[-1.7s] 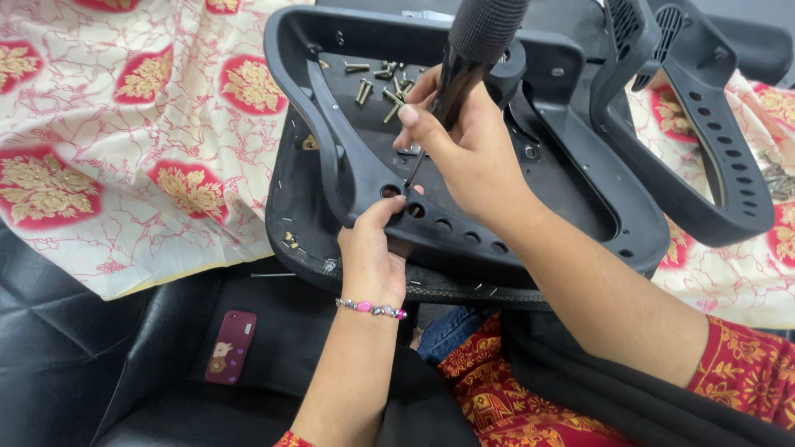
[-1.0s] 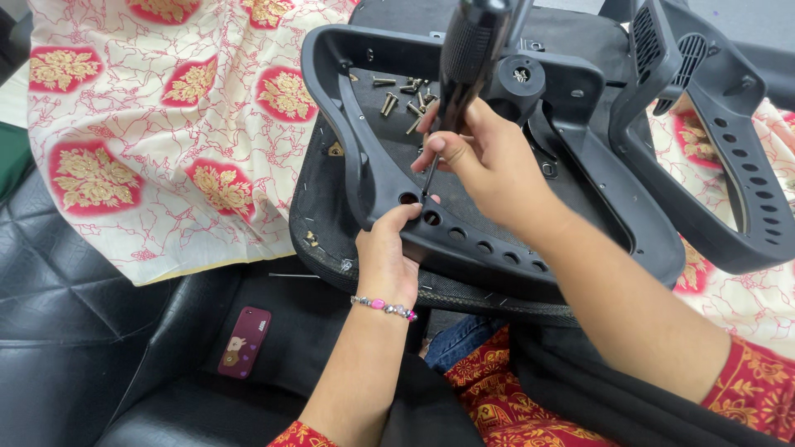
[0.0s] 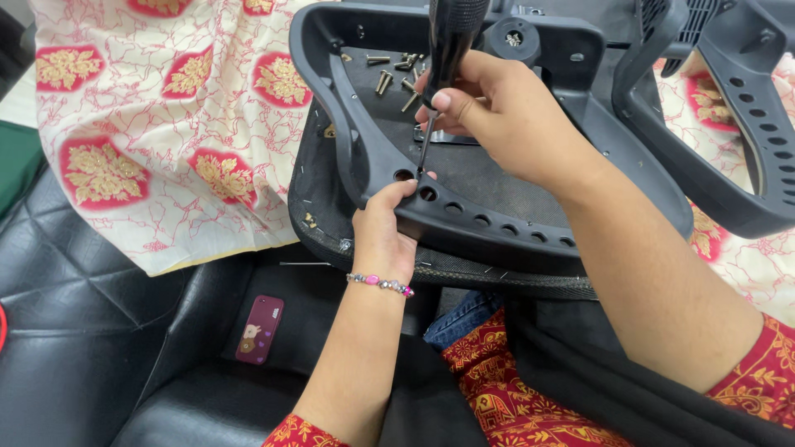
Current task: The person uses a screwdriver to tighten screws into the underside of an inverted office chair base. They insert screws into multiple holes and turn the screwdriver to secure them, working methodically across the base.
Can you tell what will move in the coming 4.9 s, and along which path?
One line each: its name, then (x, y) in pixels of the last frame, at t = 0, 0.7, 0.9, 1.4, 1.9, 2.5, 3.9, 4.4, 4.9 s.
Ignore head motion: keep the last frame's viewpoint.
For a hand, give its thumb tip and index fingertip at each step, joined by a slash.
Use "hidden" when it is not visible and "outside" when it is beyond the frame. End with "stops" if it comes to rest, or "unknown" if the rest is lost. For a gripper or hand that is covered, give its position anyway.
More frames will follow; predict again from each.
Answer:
black-handled screwdriver: (447, 60) (455, 94) (459, 84) (447, 68) (465, 70) (449, 44) (438, 44) (448, 42) (463, 41)
right hand: (436, 94)/(419, 79) (422, 122)/(443, 109) (419, 117)/(429, 112) (435, 120)/(425, 115) (423, 111)/(446, 108) (434, 91)/(406, 88) (434, 96)/(418, 80) (419, 104)/(429, 92) (446, 102)/(425, 94)

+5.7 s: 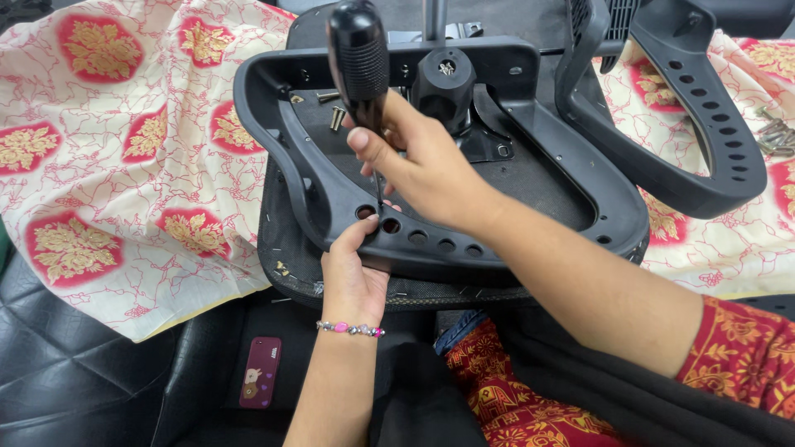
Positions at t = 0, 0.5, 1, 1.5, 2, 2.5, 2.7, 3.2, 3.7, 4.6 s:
black-handled screwdriver: (365, 89) (383, 91) (399, 92) (404, 85) (380, 97) (382, 95) (394, 84) (386, 115) (399, 117) (514, 118)
right hand: (353, 142)/(353, 128) (380, 156)/(367, 132) (364, 139)/(376, 122) (387, 149)/(365, 134) (361, 161)/(374, 130) (364, 131)/(361, 126) (383, 148)/(365, 130) (360, 167)/(375, 131) (364, 158)/(358, 138) (475, 121)/(466, 122)

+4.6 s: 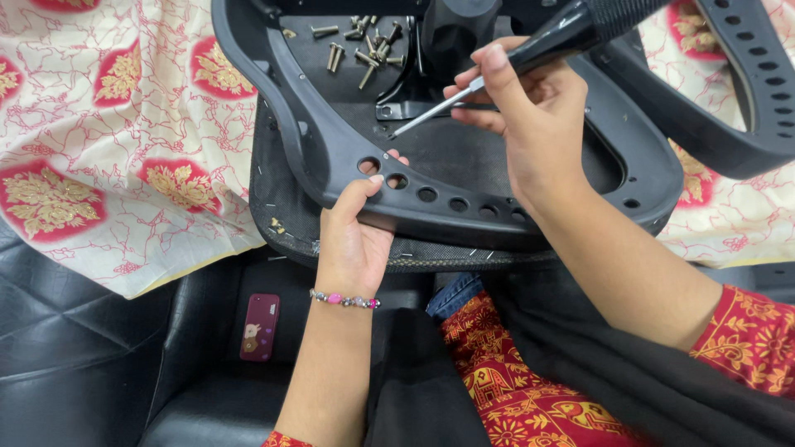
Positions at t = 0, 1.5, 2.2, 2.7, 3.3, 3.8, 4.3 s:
black-handled screwdriver: (540, 50) (637, 64) (617, 73) (611, 63) (609, 68) (605, 69) (615, 68)
left hand: (375, 182)/(381, 152) (336, 178)/(300, 179) (474, 7)/outside outside outside outside (473, 64)/(472, 71)
right hand: (493, 53)/(481, 55) (574, 24)/outside (572, 36)/(597, 4) (564, 31)/(583, 5) (557, 38)/(573, 14) (552, 37)/(566, 14) (568, 35)/(582, 15)

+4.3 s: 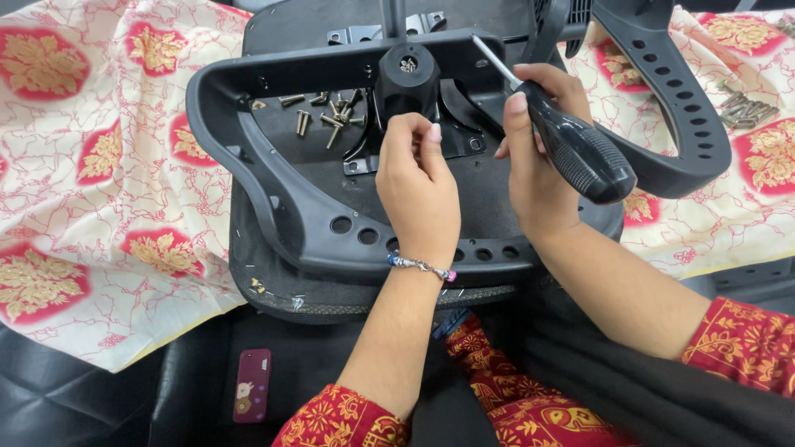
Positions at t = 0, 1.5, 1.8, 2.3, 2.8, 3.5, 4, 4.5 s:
black-handled screwdriver: (555, 127) (653, 154) (608, 133) (481, 185) (471, 189) (486, 193) stops
small metal screw: hidden hidden hidden hidden (434, 138) (476, 152) (487, 160) (489, 167)
left hand: (430, 124)/(429, 130) (478, 173)/(476, 170) (477, 170)/(468, 160) (441, 144)/(440, 138) (427, 132)/(428, 128) (484, 158)/(466, 148) (495, 149)/(474, 147) (496, 152)/(483, 160)
right hand: (511, 100)/(523, 81) (563, 141)/(560, 135) (539, 135)/(544, 122) (485, 198)/(486, 170) (481, 203)/(492, 181) (481, 200)/(476, 158) (484, 175)/(485, 154) (490, 171)/(498, 157)

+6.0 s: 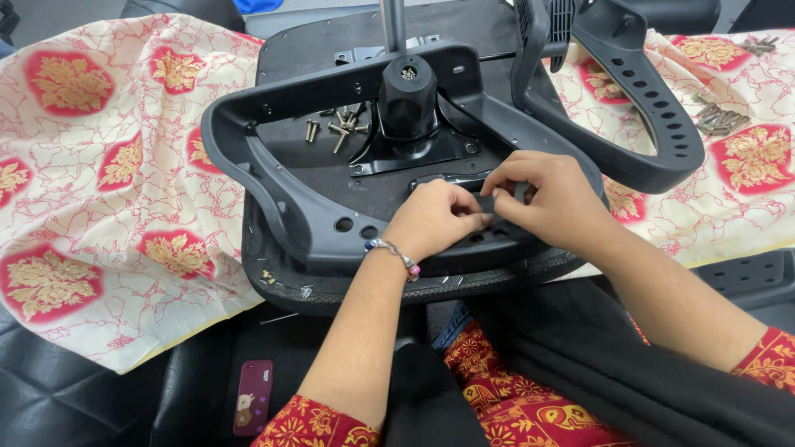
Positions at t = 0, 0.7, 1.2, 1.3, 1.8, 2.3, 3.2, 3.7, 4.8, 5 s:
small metal screw: (486, 196) (482, 192) (477, 200) (476, 200) (477, 206) (476, 204) (467, 188) (453, 205) (452, 215) (453, 216)
left hand: (487, 223)/(476, 223) (467, 214)/(452, 215) (438, 216)/(452, 192) (426, 193)/(440, 169) (345, 133)/(356, 135) (292, 134)/(316, 141) (462, 212)/(444, 225) (447, 211)/(437, 221) (445, 212)/(449, 185) (446, 214)/(450, 186)
right hand: (501, 196)/(489, 187) (491, 194)/(489, 184) (487, 202)/(480, 195) (487, 200)/(480, 194) (483, 206)/(480, 200) (484, 208)/(479, 200) (472, 186)/(471, 185) (460, 204)/(465, 198) (456, 219)/(459, 213) (459, 219)/(461, 210)

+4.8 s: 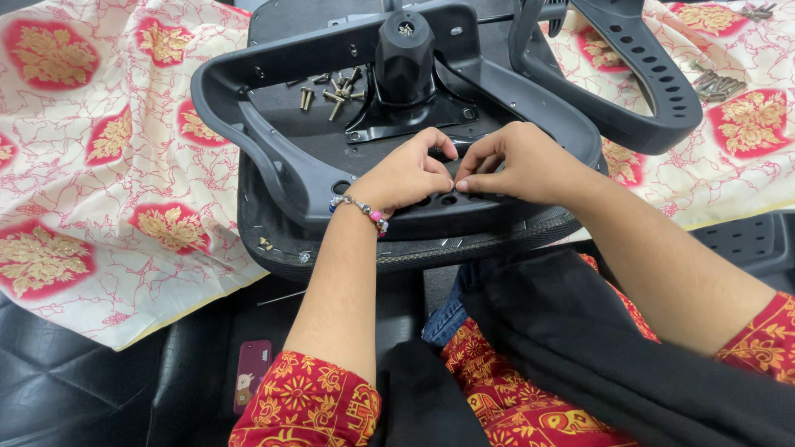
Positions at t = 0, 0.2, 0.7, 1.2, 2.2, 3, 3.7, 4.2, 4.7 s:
black-handled screwdriver: (461, 147) (461, 147) (461, 147) (461, 147) (461, 147) (461, 147) (467, 140) (466, 138) (445, 115)
left hand: (448, 186)/(452, 158) (449, 187)/(452, 159) (445, 185)/(450, 160) (446, 185)/(452, 162) (455, 186)/(450, 163) (459, 173)/(451, 161) (460, 187)/(458, 181) stops
right hand: (459, 191)/(462, 185) (462, 191)/(464, 181) (460, 191)/(462, 186) (461, 189)/(457, 185) (455, 188)/(471, 184) (463, 185)/(470, 182) (480, 160)/(480, 119) (496, 150)/(487, 126) (470, 132)/(476, 112)

